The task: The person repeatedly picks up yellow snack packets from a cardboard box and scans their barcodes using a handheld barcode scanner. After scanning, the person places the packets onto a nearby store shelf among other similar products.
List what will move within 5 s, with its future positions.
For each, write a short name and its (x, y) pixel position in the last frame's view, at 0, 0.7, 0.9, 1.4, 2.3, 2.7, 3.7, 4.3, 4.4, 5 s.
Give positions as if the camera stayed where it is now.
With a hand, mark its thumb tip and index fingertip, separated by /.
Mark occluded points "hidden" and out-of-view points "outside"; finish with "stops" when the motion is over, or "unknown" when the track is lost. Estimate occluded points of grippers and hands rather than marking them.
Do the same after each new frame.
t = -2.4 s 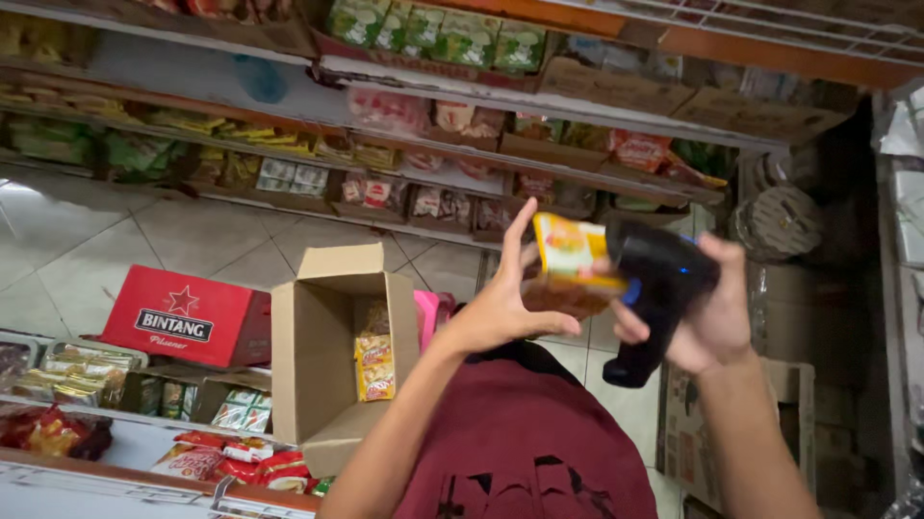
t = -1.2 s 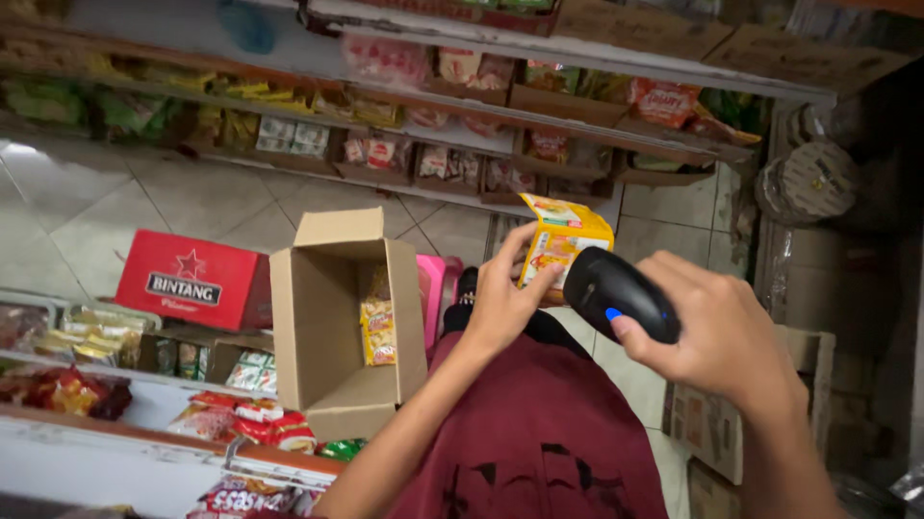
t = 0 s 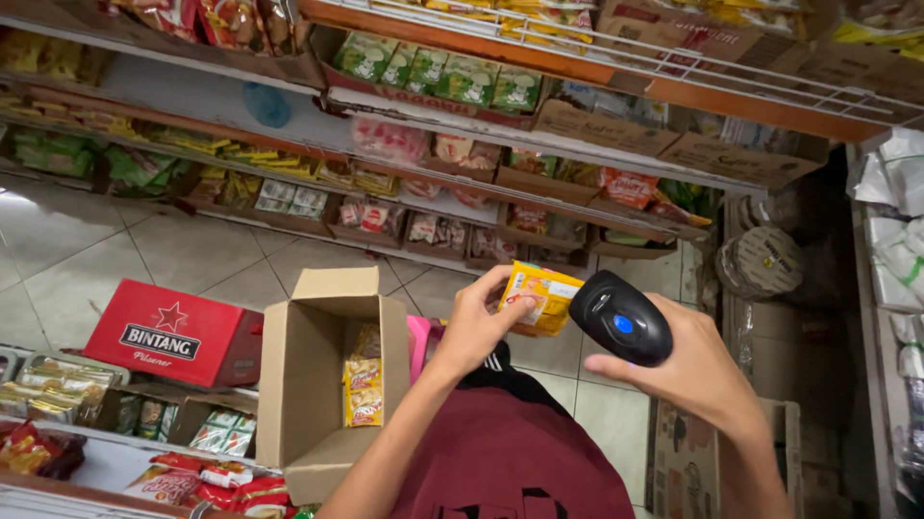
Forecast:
black handheld barcode scanner: (622, 320) (607, 329) (605, 323) (622, 307) (609, 319) (627, 317) (605, 323) (636, 314) (633, 308) (607, 345)
strip of yellow Masako packets: (540, 300) (543, 301) (546, 284) (548, 298) (542, 293) (548, 294) (543, 296) (561, 321) (547, 312) (541, 305)
left hand: (532, 300)/(529, 276) (542, 301)/(540, 277) (525, 273)/(536, 258) (534, 311)/(532, 275) (535, 307)/(524, 260) (544, 318)/(540, 274) (536, 311)/(533, 275) (547, 317)/(548, 303) (540, 314)/(541, 296) (531, 309)/(532, 285)
right hand: (596, 361)/(618, 318) (609, 354)/(625, 321) (623, 307)/(589, 319) (672, 262)/(594, 271) (616, 329)/(613, 307) (669, 282)/(599, 293) (627, 319)/(598, 303) (671, 283)/(617, 300) (650, 302)/(629, 313) (605, 372)/(626, 341)

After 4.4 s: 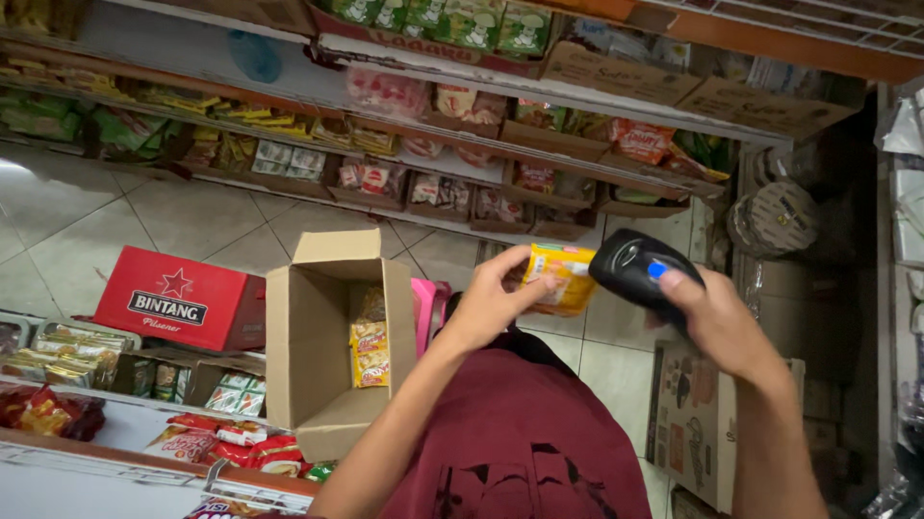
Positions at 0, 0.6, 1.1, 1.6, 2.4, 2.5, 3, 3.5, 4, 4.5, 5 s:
black handheld barcode scanner: (647, 275) (622, 315) (642, 306) (628, 320) (609, 328) (621, 323) (636, 306) (620, 336) (639, 306) (617, 290) (600, 306)
strip of yellow Masako packets: (557, 280) (551, 273) (561, 266) (550, 293) (552, 283) (552, 285) (555, 293) (551, 296) (555, 272) (541, 287) (535, 287)
left hand: (550, 282)/(551, 263) (540, 277)/(541, 251) (557, 308)/(566, 259) (542, 289)/(545, 280) (544, 296)/(550, 269) (547, 309)/(555, 270) (548, 296)/(551, 282) (544, 296)/(544, 276) (551, 299)/(559, 263) (542, 276)/(549, 275) (537, 286)/(549, 275)
right hand: (667, 269)/(642, 281) (619, 343)/(641, 310) (691, 270)/(613, 282) (627, 343)/(643, 331) (634, 310)/(587, 312) (655, 295)/(594, 306) (648, 316)/(635, 310) (615, 368)/(637, 333) (682, 271)/(611, 278) (629, 295)/(619, 292) (596, 327)/(614, 300)

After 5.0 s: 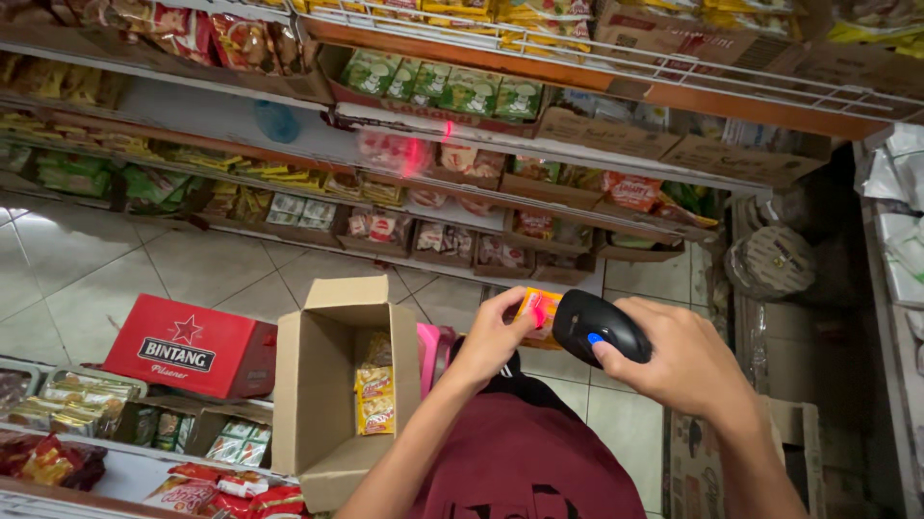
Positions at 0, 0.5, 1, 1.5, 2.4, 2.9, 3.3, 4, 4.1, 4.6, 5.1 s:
black handheld barcode scanner: (599, 330) (623, 334) (640, 318) (629, 335) (624, 320) (644, 305) (639, 328) (620, 322) (634, 324) (655, 309) (645, 327)
strip of yellow Masako packets: (539, 316) (557, 304) (567, 311) (557, 318) (549, 299) (561, 321) (561, 315) (559, 306) (557, 313) (567, 308) (559, 307)
left hand: (540, 315)/(551, 303) (548, 315)/(556, 285) (554, 314)/(557, 303) (549, 315)/(552, 296) (535, 293)/(548, 272) (555, 310)/(557, 298) (554, 311)/(555, 298) (553, 313)/(557, 281) (550, 313)/(554, 273) (567, 322)/(567, 300) (552, 307)/(549, 281)
right hand: (595, 351)/(613, 324) (647, 308)/(602, 319) (680, 278)/(614, 286) (630, 346)/(640, 335) (656, 288)/(604, 308) (673, 286)/(634, 314) (632, 353)/(650, 324) (635, 331)/(619, 299) (657, 306)/(618, 312) (697, 274)/(628, 284) (652, 348)/(651, 320)

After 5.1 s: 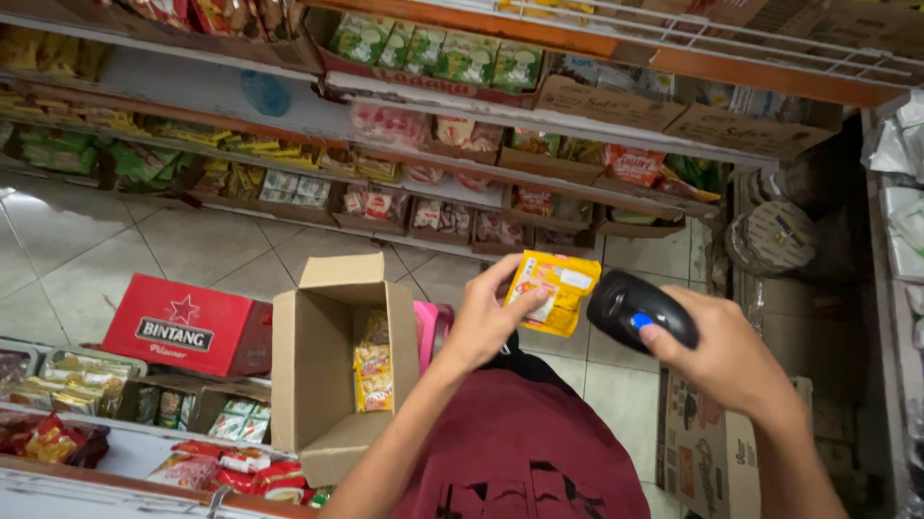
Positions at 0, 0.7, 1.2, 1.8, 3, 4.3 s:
black handheld barcode scanner: (640, 313) (634, 310) (624, 275) (760, 198) (670, 253) (631, 260)
strip of yellow Masako packets: (553, 293) (543, 281) (538, 263) (596, 208) (608, 229) (593, 177)
left hand: (547, 293)/(543, 266) (539, 278)/(536, 256) (529, 259)/(530, 239) (537, 218)/(560, 246) (598, 226)/(609, 205) (590, 195)/(579, 166)
right hand: (648, 334)/(646, 306) (634, 354)/(606, 288) (605, 283)/(581, 247) (789, 163)/(738, 135) (659, 228)/(649, 224) (603, 256)/(612, 233)

